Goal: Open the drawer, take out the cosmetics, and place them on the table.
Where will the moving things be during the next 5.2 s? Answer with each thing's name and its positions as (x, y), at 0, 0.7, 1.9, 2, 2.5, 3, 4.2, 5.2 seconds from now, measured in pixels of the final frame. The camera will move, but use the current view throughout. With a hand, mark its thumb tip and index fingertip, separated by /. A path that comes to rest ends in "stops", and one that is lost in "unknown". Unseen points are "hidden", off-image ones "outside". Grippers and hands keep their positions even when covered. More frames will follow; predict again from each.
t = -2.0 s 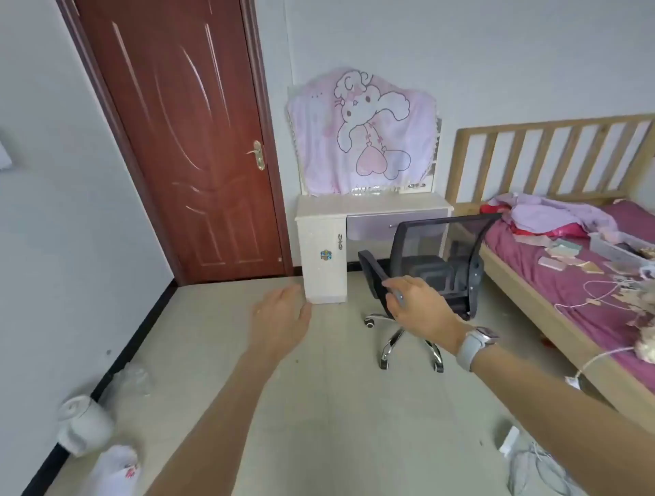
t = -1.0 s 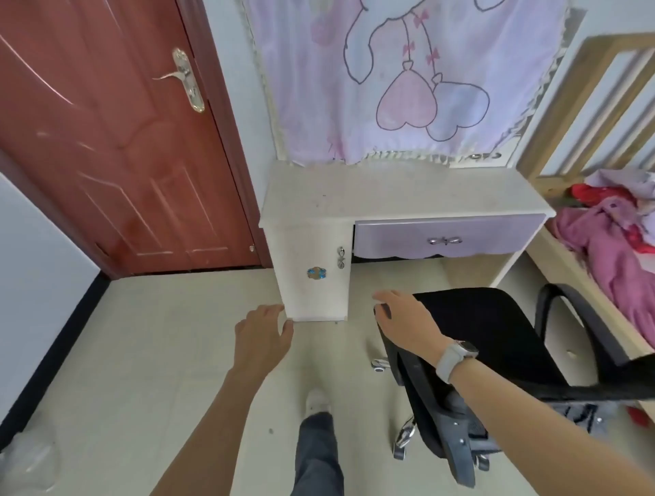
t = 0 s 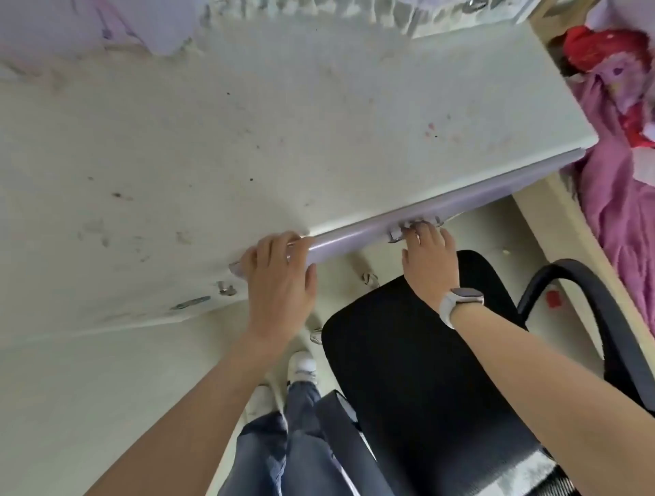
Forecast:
lilac-fronted drawer: (411, 217) (421, 233) (435, 270) (434, 271) (406, 274) stops
dark compact case with label: hidden (342, 298) (342, 298) (342, 298) (346, 294) (350, 299) (81, 102) (84, 97)
flat peach bottle: hidden (378, 264) (378, 264) (378, 264) (378, 264) (376, 274) (140, 99) (136, 90)
navy rectangular lipstick: hidden hidden (319, 296) (319, 296) (319, 296) (319, 296) (319, 296) (335, 315)
silver makeup pen: hidden hidden (384, 285) (384, 285) (384, 285) hidden hidden (363, 296)
left hand: (304, 267)/(307, 243) (320, 283)/(318, 270) (344, 370)/(345, 350) (342, 370)/(343, 350) (342, 300)/(326, 265) (334, 312)/(335, 296) (75, 103)/(58, 94) (326, 312)/(330, 297)
right hand: (408, 249)/(409, 229) (423, 269)/(418, 261) (434, 312)/(434, 305) (433, 314)/(431, 304) (403, 284)/(394, 259) (386, 274)/(378, 256) (144, 83)/(155, 77) (384, 290)/(370, 277)

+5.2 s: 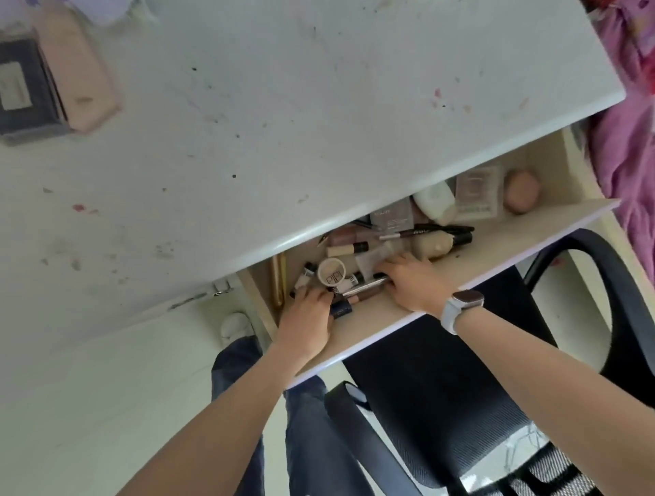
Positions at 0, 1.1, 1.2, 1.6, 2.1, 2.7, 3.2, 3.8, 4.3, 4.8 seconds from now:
navy rectangular lipstick: (339, 308) (220, 173) (190, 146) (152, 70) (120, 58) (122, 68) stops
silver makeup pen: (366, 286) (311, 133) (275, 109) (173, 52) (161, 84) (159, 86) (147, 68) stops
black makeup pencil: hidden hidden hidden hidden (217, 92) (166, 80) (162, 70) stops
white stick with black cap: (305, 276) (305, 276) (305, 276) (305, 276) (305, 276) (305, 276) hidden hidden (319, 301) (218, 101)
slim peach tube: hidden (344, 304) (344, 304) (344, 304) (344, 304) (344, 304) (344, 304) (349, 305) (355, 300) (282, 98)
left hand: (329, 306)/(332, 288) (222, 154)/(209, 141) (194, 125)/(177, 115) (149, 51)/(131, 36) (179, 109)/(168, 83) (171, 115)/(151, 59) (301, 265)/(311, 251) (314, 294)/(306, 275) (321, 307)/(313, 316) (216, 98)/(210, 76)
right hand: (388, 277)/(373, 263) (319, 147)/(309, 156) (290, 121)/(288, 139) (179, 53)/(196, 76) outside (207, 110)/(170, 81) (362, 243)/(346, 240) (365, 294)/(358, 290) (366, 294)/(359, 300) (289, 106)/(294, 121)

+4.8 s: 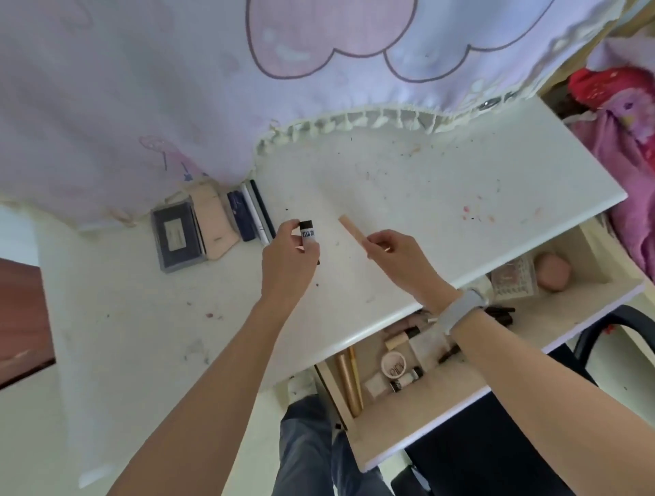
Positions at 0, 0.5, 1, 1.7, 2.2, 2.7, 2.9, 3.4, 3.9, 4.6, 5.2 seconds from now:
white stick with black cap: (308, 234) (288, 192) (285, 199) stops
slim peach tube: (355, 232) (301, 196) (302, 205) stops
small clear square case: (377, 386) (377, 386) (377, 386) hidden hidden (365, 391) (362, 393) (359, 393) (350, 281) (325, 184) (320, 181)
small round white jar: (394, 364) (394, 364) (394, 364) (394, 364) (394, 364) (379, 379) (381, 389) (383, 391) (407, 296) (347, 175) (348, 172)
white stick with black cap: (407, 379) (407, 379) (407, 379) (407, 379) (396, 386) (377, 372) (376, 379) (377, 377) (428, 281) (362, 157) (331, 203)
left hand: (309, 234)/(302, 218) (289, 195)/(280, 176) (299, 221)/(297, 203) (378, 387)/(380, 374) (371, 404)/(375, 398) (357, 406)/(361, 394) (356, 406)/(358, 393) (353, 403)/(356, 391) (347, 280)/(351, 266) (315, 176)/(308, 173) (329, 270)/(328, 247)
right hand: (360, 237)/(362, 243) (313, 204)/(310, 198) (336, 216)/(321, 207) (397, 369)/(397, 351) (395, 382)/(399, 365) (377, 373)/(381, 359) (386, 376)/(381, 362) (380, 382)/(379, 370) (411, 290)/(408, 282) (355, 162)/(359, 165) (348, 214)/(340, 198)

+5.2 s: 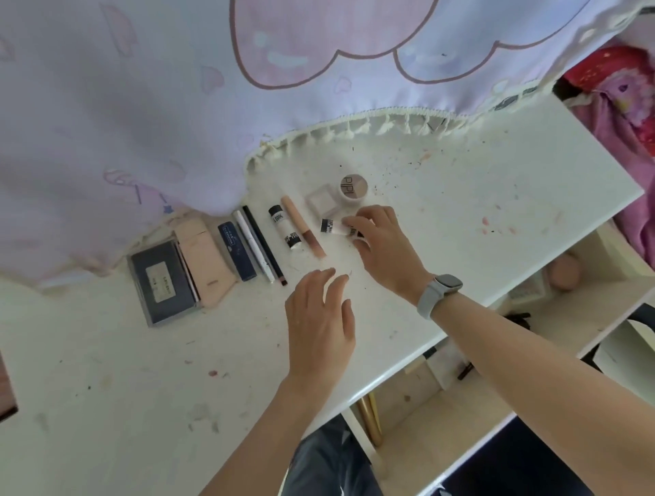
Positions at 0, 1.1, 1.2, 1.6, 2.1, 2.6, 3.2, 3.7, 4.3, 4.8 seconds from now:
gold tube: (368, 421) hidden hidden (352, 379) (364, 400) (369, 397) (392, 310) (207, 341) (243, 351) (244, 347)
yellow-handled makeup brush: (376, 414) (376, 414) (376, 414) (376, 386) (363, 391) (386, 388) (424, 382) (257, 374) (256, 355) (256, 342)
beige concealer with black cap: hidden (412, 372) (416, 370) (439, 364) (466, 356) (469, 355) (494, 298) (273, 320) (267, 303) (267, 303)
left hand: (344, 304)/(341, 279) (368, 432)/(375, 424) (375, 420)/(377, 412) (383, 414)/(382, 399) (380, 398)/(376, 389) (392, 401)/(388, 391) (416, 308)/(410, 317) (239, 332)/(228, 330) (245, 358)/(216, 324) (247, 363)/(226, 333)
right hand: (358, 236)/(348, 218) (429, 372)/(426, 374) (430, 375)/(428, 377) (437, 373)/(433, 372) (461, 358)/(464, 347) (465, 358)/(467, 345) (496, 296)/(486, 285) (272, 323)/(270, 296) (286, 396)/(271, 353) (301, 400)/(286, 375)

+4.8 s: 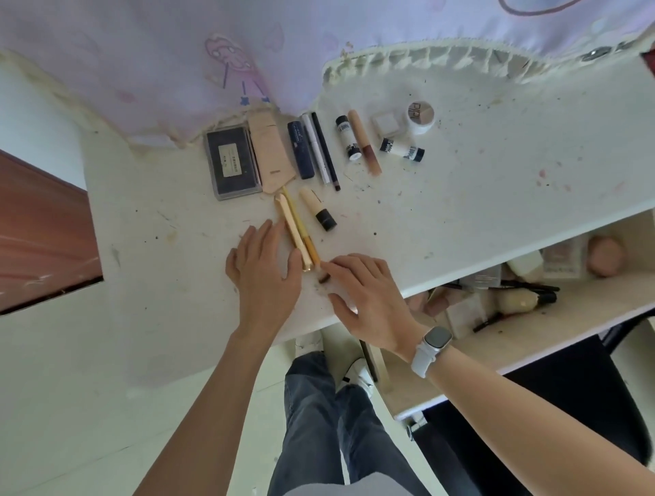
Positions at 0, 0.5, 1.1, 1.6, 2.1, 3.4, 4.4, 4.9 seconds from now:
pink blush compact: (417, 303) (417, 303) (411, 288) (406, 275) (371, 200) (365, 208) stops
pink lip gloss tube: (438, 305) (438, 305) (447, 285) (457, 261) (400, 199) (390, 207) stops
long thin black brush: (460, 285) (460, 285) (460, 285) (460, 285) (460, 285) (433, 340) (474, 268) (437, 202)
clear eyeshadow palette: (468, 314) (468, 314) (468, 314) (468, 314) (468, 314) (464, 319) (543, 245) (472, 197)
left hand: (292, 249)/(277, 220) (420, 356)/(431, 341) (410, 337)/(410, 311) (425, 277)/(397, 247) (384, 195)/(356, 180) (415, 348)/(423, 328) (455, 289)/(461, 286) (441, 208)/(431, 200)
right hand: (335, 290)/(325, 266) (475, 320)/(461, 298) (457, 308)/(450, 298) (456, 269)/(453, 256) (404, 208)/(408, 189) (475, 313)/(455, 294) (556, 231)/(548, 226) (492, 170)/(495, 156)

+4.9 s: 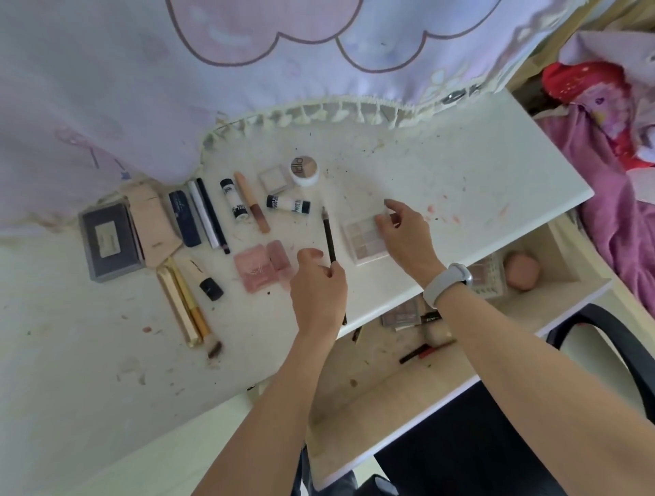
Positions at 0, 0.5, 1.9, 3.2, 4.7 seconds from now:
long thin black brush: (331, 251) (332, 229) (334, 245) stops
clear eyeshadow palette: (367, 239) (360, 233) stops
brown eyeshadow palette: (400, 315) (400, 315) (375, 312) (351, 342) (86, 328)
foundation bottle with black cap: (438, 331) (438, 331) (447, 335) (437, 332) (121, 312)
left hand: (331, 258)/(322, 250) (357, 277)/(341, 240) (384, 352)/(394, 319) (336, 331)/(343, 317) (134, 355)/(128, 330)
right hand: (379, 212)/(385, 197) (390, 231)/(376, 218) (472, 322)/(475, 311) (467, 302)/(454, 292) (223, 369)/(208, 351)

